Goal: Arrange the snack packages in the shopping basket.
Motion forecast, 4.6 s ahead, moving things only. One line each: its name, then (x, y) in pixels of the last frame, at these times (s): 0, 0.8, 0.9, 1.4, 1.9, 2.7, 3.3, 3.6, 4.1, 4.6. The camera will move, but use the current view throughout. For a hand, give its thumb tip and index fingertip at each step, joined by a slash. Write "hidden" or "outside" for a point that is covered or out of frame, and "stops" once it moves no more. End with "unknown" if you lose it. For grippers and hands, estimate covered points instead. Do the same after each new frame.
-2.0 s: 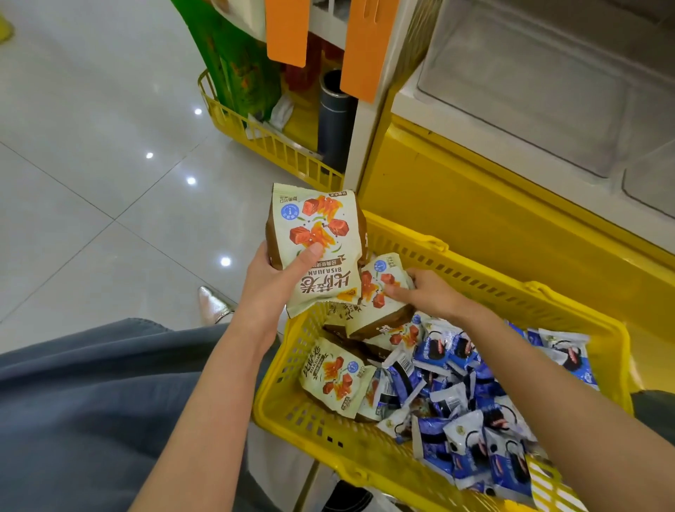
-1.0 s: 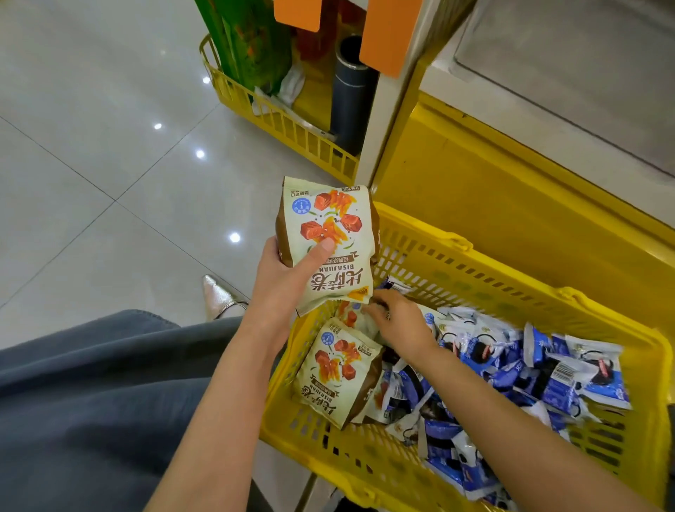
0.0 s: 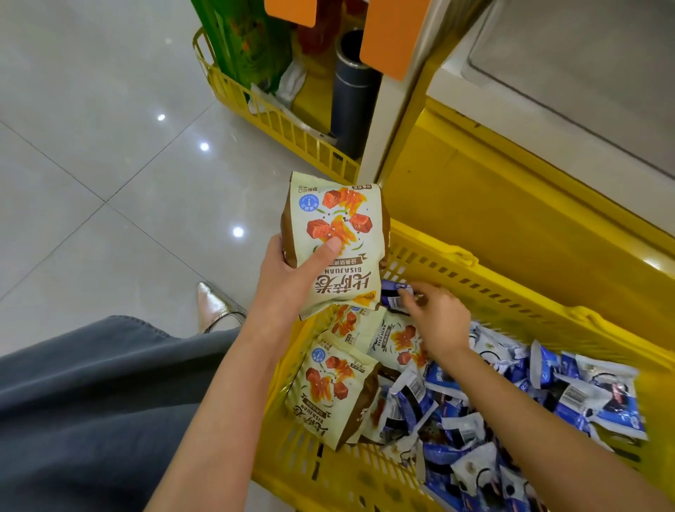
cream and brown pizza roll bag: (335, 240) (436, 360) (422, 342) (391, 310) (379, 307) stops
blue and white cookie packet: hidden (410, 399) (410, 399) (410, 399) (410, 399) (425, 400) (365, 362) (371, 362) (379, 372) (371, 366)
blue and white cookie packet: hidden hidden hidden hidden hidden hidden (402, 434) (436, 407) (397, 440) (391, 426)
left hand: (341, 246)/(318, 229) (421, 347)/(410, 316) (376, 324)/(357, 283) (321, 308)/(315, 314) (324, 306)/(317, 310) (454, 448)/(449, 399) (394, 391)/(380, 360) (397, 385)/(390, 360) (424, 408)/(404, 363) (413, 396)/(389, 352)
right hand: (404, 286)/(409, 284) (423, 372)/(420, 348) (420, 347)/(418, 329) (384, 318)/(402, 310) (376, 321)/(394, 303) (455, 391)/(455, 414) (390, 434)/(395, 401) (441, 392)/(457, 406) (444, 392)/(436, 394) (404, 449)/(407, 425)

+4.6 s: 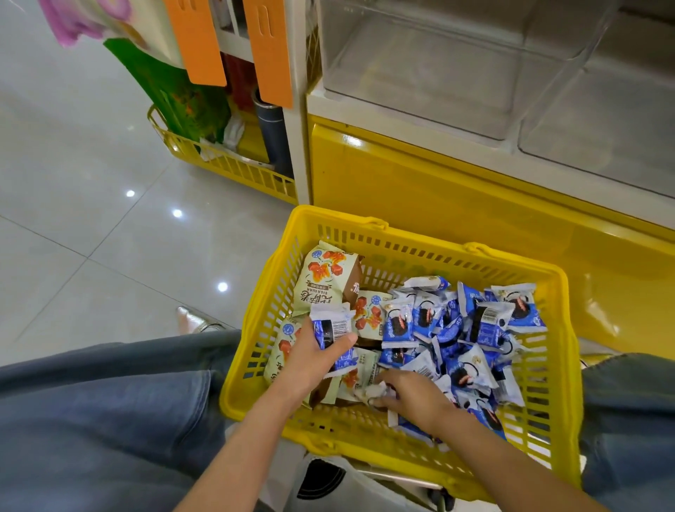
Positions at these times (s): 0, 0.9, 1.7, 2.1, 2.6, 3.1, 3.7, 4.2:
cream and brown pizza roll bag: (369, 315) (369, 315) (361, 314) (370, 322) (367, 276) (325, 280) stops
blue and white cookie packet: (333, 335) (477, 290) hidden hidden hidden hidden hidden hidden
bunch of blue and white cookie packets: hidden hidden hidden hidden hidden hidden (371, 334) (389, 346)
left hand: (354, 332)/(335, 308) (493, 281)/(463, 275) (268, 277)/(272, 284) (270, 275)/(274, 287) (268, 275)/(272, 288) (261, 273)/(261, 264) (378, 337)/(356, 320) (401, 344)/(382, 339)
right hand: (372, 396)/(374, 379) (539, 287)/(540, 272) (364, 310)/(375, 290) (370, 320)/(392, 317) (376, 280)/(390, 279) (364, 303)/(373, 290) (415, 342)/(443, 305) (420, 333)/(450, 295)

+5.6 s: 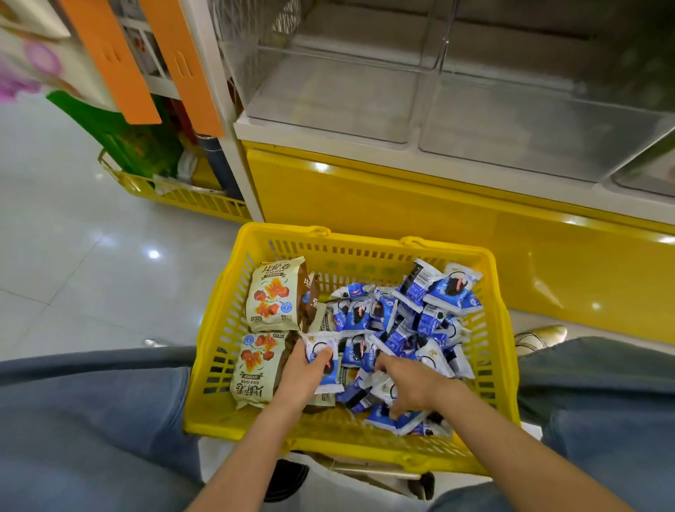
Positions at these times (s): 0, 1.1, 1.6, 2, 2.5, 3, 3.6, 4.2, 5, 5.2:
cream and brown pizza roll bag: (321, 381) (321, 381) (321, 381) (321, 381) (321, 381) (325, 381) (316, 349) (323, 383) (260, 372) (261, 370)
bunch of blue and white cookie packets: (323, 361) (359, 338) (340, 323) (314, 307) (261, 292) (256, 291) (221, 292) (220, 295) (196, 291) (192, 291)
blue and white cookie packet: hidden hidden (416, 366) (415, 271) hidden hidden hidden hidden hidden hidden
left hand: (327, 343)/(324, 337) (378, 333)/(347, 315) (361, 317)/(341, 300) (332, 295)/(300, 286) (283, 287)/(265, 270) (271, 285)/(259, 268) (241, 284)/(212, 265) (239, 290)/(210, 274) (216, 283)/(185, 267) (211, 282)/(179, 266)
right hand: (390, 417)/(376, 368) (415, 333)/(426, 329) (402, 368)/(411, 351) (413, 270)/(426, 262) (328, 361)/(333, 348) (331, 358)/(337, 358) (340, 319)/(341, 325) (318, 378)/(343, 347) (259, 355)/(283, 341) (277, 354)/(294, 338)

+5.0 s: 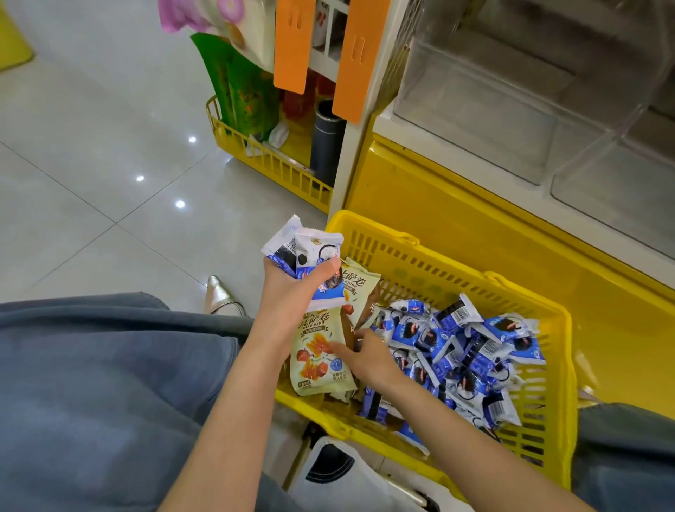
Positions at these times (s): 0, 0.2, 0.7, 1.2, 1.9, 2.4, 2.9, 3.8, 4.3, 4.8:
bunch of blue and white cookie packets: (308, 261) (302, 259) (342, 286) (455, 370) hidden hidden hidden hidden hidden hidden
left hand: (335, 260)/(299, 235) (329, 257)/(292, 232) (369, 283)/(347, 256) (437, 349)/(411, 342) (416, 309)/(401, 292) (431, 303)/(423, 300) (401, 391)/(398, 377) (423, 336)/(406, 327) (418, 418)/(412, 386) (413, 315)/(404, 294)
right hand: (327, 337)/(345, 332) (341, 343)/(357, 332) (367, 321)/(365, 317) (443, 378)/(464, 369) (449, 310)/(469, 292) (463, 314)/(472, 300) (441, 397)/(442, 371) (445, 344)/(451, 329) (471, 430)/(470, 421) (427, 318)/(430, 301)

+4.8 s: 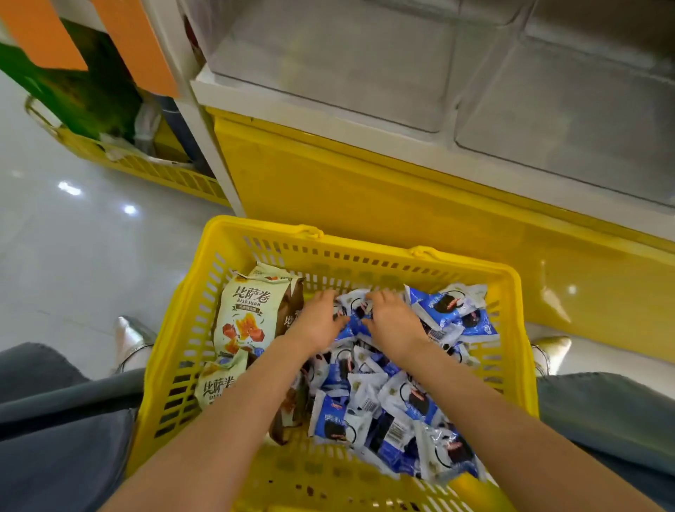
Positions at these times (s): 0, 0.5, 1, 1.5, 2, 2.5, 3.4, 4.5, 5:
cream and brown pizza roll bag: (220, 382) (220, 382) (220, 382) (220, 382) (220, 382) (220, 382) (220, 382) (220, 382) (238, 402)
cream and brown pizza roll bag: hidden hidden hidden (325, 335) (328, 319) (344, 326) (364, 310) (250, 293) (250, 293)
left hand: (347, 312)/(336, 286) (351, 327)/(340, 298) (358, 298)/(350, 288) (372, 394)/(370, 366) (352, 325)/(347, 305) (344, 311)/(340, 297) (331, 288)/(328, 300) (180, 305)/(183, 321) (180, 303)/(185, 321)
right hand: (364, 313)/(366, 289) (362, 327)/(370, 294) (370, 317)/(381, 297) (411, 403)/(413, 363) (376, 326)/(378, 298) (376, 311)/(386, 288) (368, 343)/(396, 294) (246, 380)/(266, 348) (261, 387)/(273, 384)

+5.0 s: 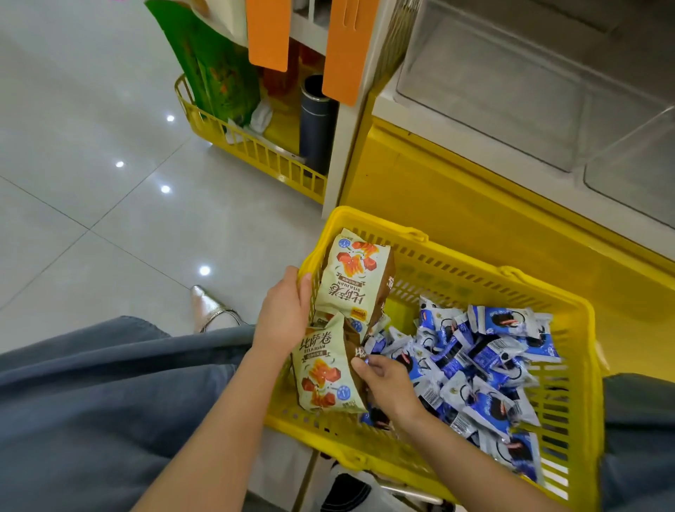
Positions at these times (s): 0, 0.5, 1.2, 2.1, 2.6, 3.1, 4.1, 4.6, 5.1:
cream and brown pizza roll bag: (328, 369) (331, 372) (336, 357) stops
left hand: (307, 271)/(304, 288) (304, 274)/(304, 287) (334, 305)/(340, 288) (414, 297)/(406, 298) (479, 315)/(474, 300) (490, 307)/(481, 298) (453, 316)/(456, 300) (465, 337)/(462, 314) (469, 329)/(473, 327)
right hand: (350, 360)/(353, 362) (331, 350)/(349, 341) (394, 374)/(401, 346) (435, 316)/(444, 303) (518, 334)/(542, 322) (491, 322)/(497, 320) (474, 339)/(494, 325) (459, 374)/(469, 348) (473, 359)/(482, 348)

